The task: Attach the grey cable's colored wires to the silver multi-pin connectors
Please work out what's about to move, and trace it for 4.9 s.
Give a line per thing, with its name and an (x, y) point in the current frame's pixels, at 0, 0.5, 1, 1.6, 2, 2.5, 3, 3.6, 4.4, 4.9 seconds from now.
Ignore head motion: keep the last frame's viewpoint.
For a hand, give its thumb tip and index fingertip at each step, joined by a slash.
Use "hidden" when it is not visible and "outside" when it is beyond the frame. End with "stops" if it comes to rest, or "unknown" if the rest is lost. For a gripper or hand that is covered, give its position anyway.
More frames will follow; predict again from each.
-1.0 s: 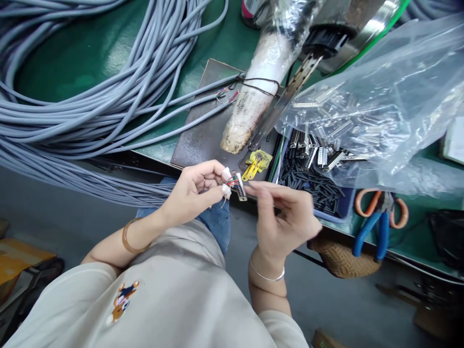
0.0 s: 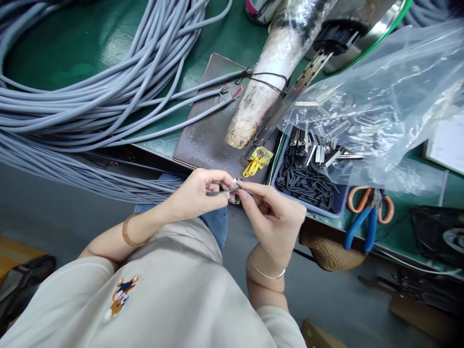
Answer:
silver multi-pin connector: (236, 187) (235, 175) (236, 183) (233, 176) (232, 174) (233, 177) (241, 171) (248, 161) (244, 162) (243, 164)
grey cable with colored wires: (215, 191) (218, 181) (218, 187) (216, 181) (216, 182) (215, 184) (221, 178) (218, 171) stops
left hand: (229, 201)/(235, 197) (239, 187)/(233, 184) (236, 192)/(230, 187) (231, 184)/(225, 180) (233, 182)/(224, 180) (238, 190)/(220, 184) (241, 180)/(223, 178) (238, 166)/(232, 169) stops
right hand: (239, 191)/(235, 185) (239, 193)/(237, 191) (249, 191)/(246, 179) (239, 191)/(239, 176) (237, 186)/(236, 187) (302, 216)/(318, 204) (244, 185)/(245, 186) (246, 175)/(250, 181) (245, 175)/(247, 180) (240, 177)/(244, 182)

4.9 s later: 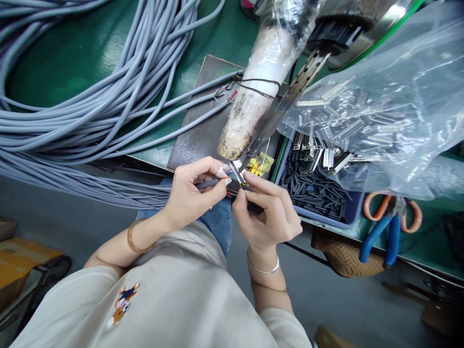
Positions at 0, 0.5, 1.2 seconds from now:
silver multi-pin connector: (238, 174) (238, 183) (232, 186)
grey cable with colored wires: (209, 183) (213, 188) (208, 196)
left hand: (233, 181)/(224, 184) (227, 196)/(223, 182) (225, 203)/(211, 194)
right hand: (236, 188)/(239, 194) (290, 209)/(335, 212) (231, 201)/(233, 207)

